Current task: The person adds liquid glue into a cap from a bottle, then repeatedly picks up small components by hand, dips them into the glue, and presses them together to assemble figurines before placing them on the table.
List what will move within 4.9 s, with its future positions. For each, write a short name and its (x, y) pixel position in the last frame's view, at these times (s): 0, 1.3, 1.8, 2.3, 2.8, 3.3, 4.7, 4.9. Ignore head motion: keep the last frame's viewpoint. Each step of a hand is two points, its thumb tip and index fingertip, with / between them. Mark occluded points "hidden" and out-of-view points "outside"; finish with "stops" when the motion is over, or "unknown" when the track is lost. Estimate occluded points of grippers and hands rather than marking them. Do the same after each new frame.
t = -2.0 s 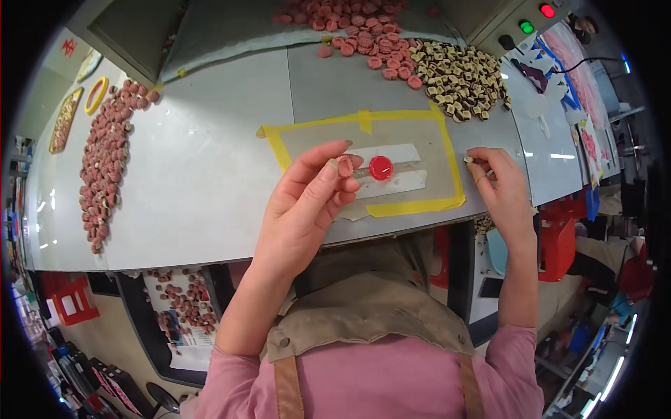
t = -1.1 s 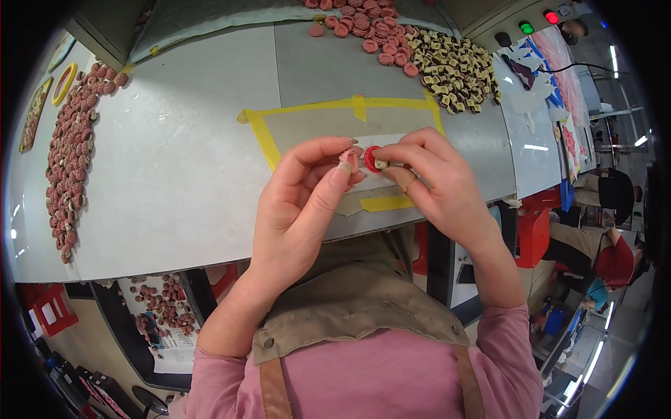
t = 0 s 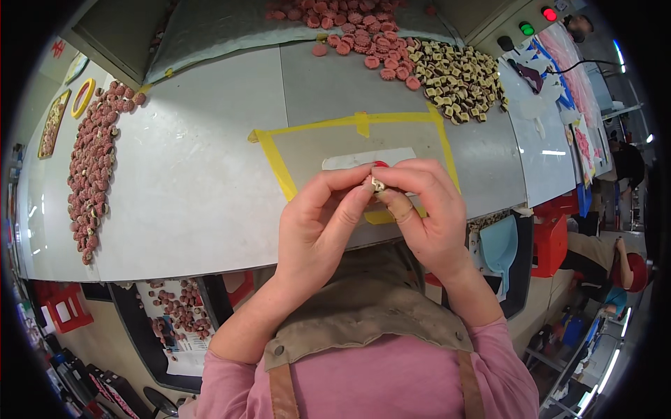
pink fluted cup piece: hidden hidden hidden (308, 122) (344, 175) (340, 177) (372, 201) (371, 204)
cream and brown figurine piece: hidden hidden (465, 120) (449, 164) (426, 155) (399, 163) (381, 204) (381, 205)
left hand: (364, 193)/(368, 169) (103, 145)/(102, 135) (396, 83)/(399, 66) (312, 121)/(312, 104) (346, 191)/(345, 148) (335, 190)/(340, 152) (365, 208)/(358, 163) (376, 219)/(345, 149)
right hand: (384, 195)/(382, 175) (471, 168)/(470, 161) (464, 127)/(467, 113) (455, 172)/(450, 158) (439, 164)/(436, 145) (414, 168)/(411, 156) (370, 219)/(377, 188) (364, 218)/(375, 192)

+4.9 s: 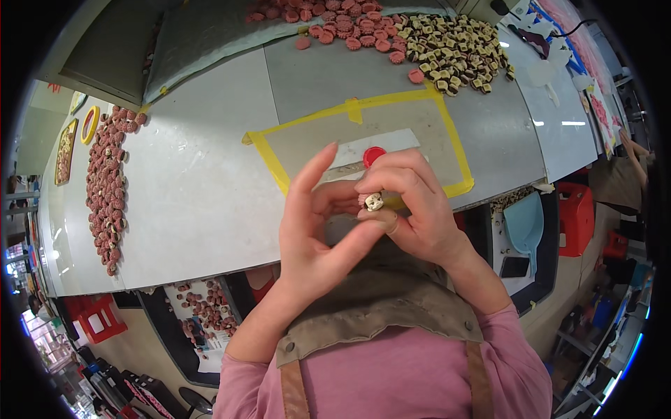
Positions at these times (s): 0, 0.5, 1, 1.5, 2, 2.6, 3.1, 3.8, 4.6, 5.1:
pink fluted cup piece: (416, 75) (416, 75) (416, 75) (384, 113) (339, 169) (335, 176) (335, 174) (363, 171) (364, 182) (362, 189)
cream and brown figurine piece: hidden hidden (456, 99) (442, 123) (425, 151) (421, 149) (375, 163) (372, 170) (375, 184) (377, 192)
left hand: (369, 216)/(329, 145) (237, 173)/(238, 152) (315, 93)/(318, 59) (350, 85)/(349, 80) (319, 171)/(336, 144) (318, 189)/(327, 155) (320, 187)/(327, 152) (351, 184)/(357, 157) (364, 196)/(361, 173) (359, 191)/(355, 154)
right hand: (360, 216)/(366, 188) (451, 133)/(454, 104) (459, 108)/(459, 95) (445, 166)/(428, 150) (433, 164)/(430, 145) (432, 157)/(426, 141) (387, 169)/(383, 153) (378, 179)/(374, 160) (376, 194)/(383, 173) (371, 198)/(389, 161)

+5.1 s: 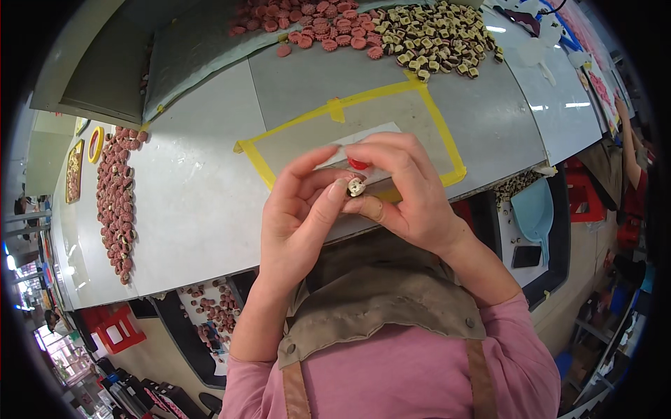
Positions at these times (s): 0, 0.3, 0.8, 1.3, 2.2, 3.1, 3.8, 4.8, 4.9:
pink fluted cup piece: hidden hidden hidden hidden hidden (306, 172) (299, 177) (329, 192) (342, 197)
cream and brown figurine piece: hidden hidden hidden (454, 68) hidden (403, 135) (341, 157) (334, 195) (349, 198)
left hand: (338, 187)/(334, 152) (360, 199)/(329, 143) (211, 161)/(208, 143) (218, 88)/(214, 64) (240, 142)/(243, 121) (289, 178)/(305, 147) (286, 187)/(298, 153) (323, 197)/(321, 161) (331, 202)/(321, 155)
right hand: (351, 193)/(362, 155) (355, 196)/(354, 171) (410, 134)/(418, 102) (455, 81)/(458, 70) (421, 145)/(425, 128) (414, 144)/(410, 130) (357, 163)/(346, 148) (335, 209)/(330, 183) (338, 210)/(337, 176)

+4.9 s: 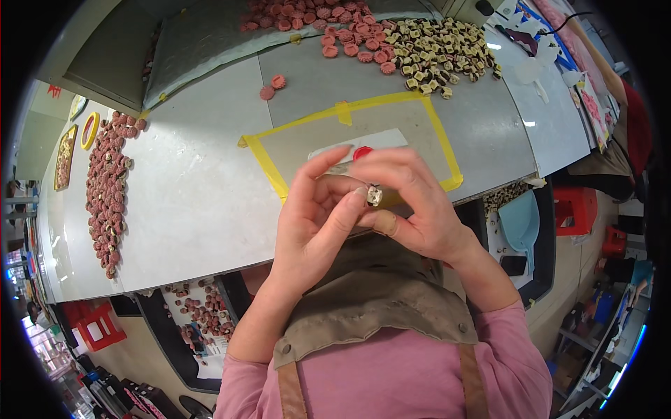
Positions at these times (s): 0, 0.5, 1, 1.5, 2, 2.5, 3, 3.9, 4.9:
pink fluted cup piece: (366, 194) (366, 191) (176, 176) hidden hidden hidden hidden hidden hidden
cream and brown figurine piece: (374, 195) (375, 194) (178, 171) hidden hidden hidden hidden hidden hidden
pink fluted cup piece: (267, 92) (267, 92) (267, 92) (293, 122) (325, 161) (328, 170) (332, 170) (350, 181) (357, 190)
cream and brown figurine piece: hidden hidden hidden (423, 99) (420, 141) (401, 144) (362, 157) (360, 185) (368, 191)
left hand: (356, 198)/(346, 153) (375, 206)/(351, 152) (184, 170)/(179, 157) (277, 102)/(273, 73) (312, 165)/(322, 143) (310, 179)/(322, 151) (316, 180)/(322, 152) (343, 182)/(355, 170) (372, 203)/(340, 148)
right hand: (363, 205)/(367, 172) (365, 194)/(368, 178) (430, 102)/(429, 82) (428, 104)/(427, 92) (426, 153)/(422, 132) (415, 151)/(412, 137) (375, 162)/(372, 151) (362, 195)/(368, 174) (363, 194)/(363, 175)

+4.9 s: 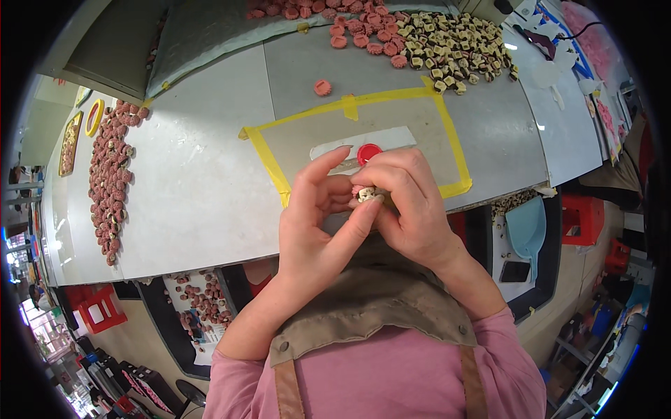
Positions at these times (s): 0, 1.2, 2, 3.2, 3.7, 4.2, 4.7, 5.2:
pink fluted cup piece: (323, 87) hidden hidden hidden (311, 161) (328, 169) (337, 175) (340, 185)
cream and brown figurine piece: hidden (423, 150) (382, 159) hidden (377, 154) (376, 153) (344, 178) (350, 191)
left hand: (371, 208)/(340, 149) (288, 125)/(293, 111) (330, 195)/(330, 163) (310, 171)/(311, 144) (293, 171)/(305, 144) (316, 175)/(324, 148) (326, 179)/(336, 159) (335, 188)/(346, 166)
right hand: (362, 198)/(362, 178) (429, 160)/(420, 143) (398, 169)/(392, 153) (389, 171)/(390, 164) (391, 164)/(386, 151) (389, 166)/(382, 152) (350, 189)/(353, 167) (356, 202)/(363, 181)

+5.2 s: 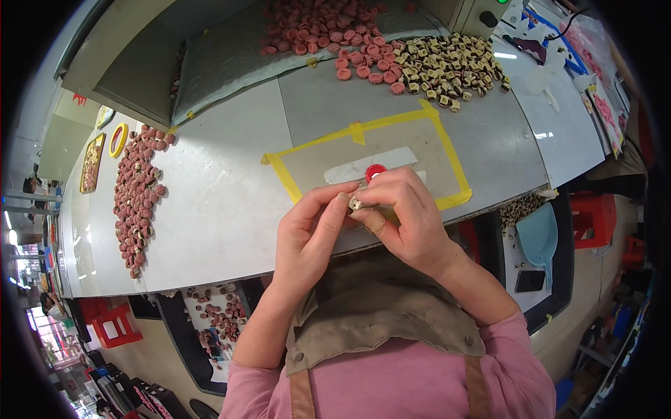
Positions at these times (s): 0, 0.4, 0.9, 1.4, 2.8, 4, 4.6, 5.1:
pink fluted cup piece: hidden hidden hidden hidden (316, 87) hidden (297, 190) (298, 194)
cream and brown figurine piece: hidden hidden hidden hidden (446, 102) (436, 149) (440, 151) (446, 153)
left hand: (342, 201)/(352, 183) (362, 211)/(332, 164) (275, 184)/(269, 159) (209, 129)/(200, 106) (332, 87)/(330, 80) (266, 121)/(268, 103) (295, 199)/(289, 171) (295, 200)/(289, 175)
right hand: (361, 213)/(365, 193) (366, 220)/(363, 192) (409, 206)/(409, 176) (451, 122)/(453, 95) (444, 110)/(445, 100) (432, 161)/(434, 148) (437, 161)/(440, 147) (447, 161)/(448, 149)

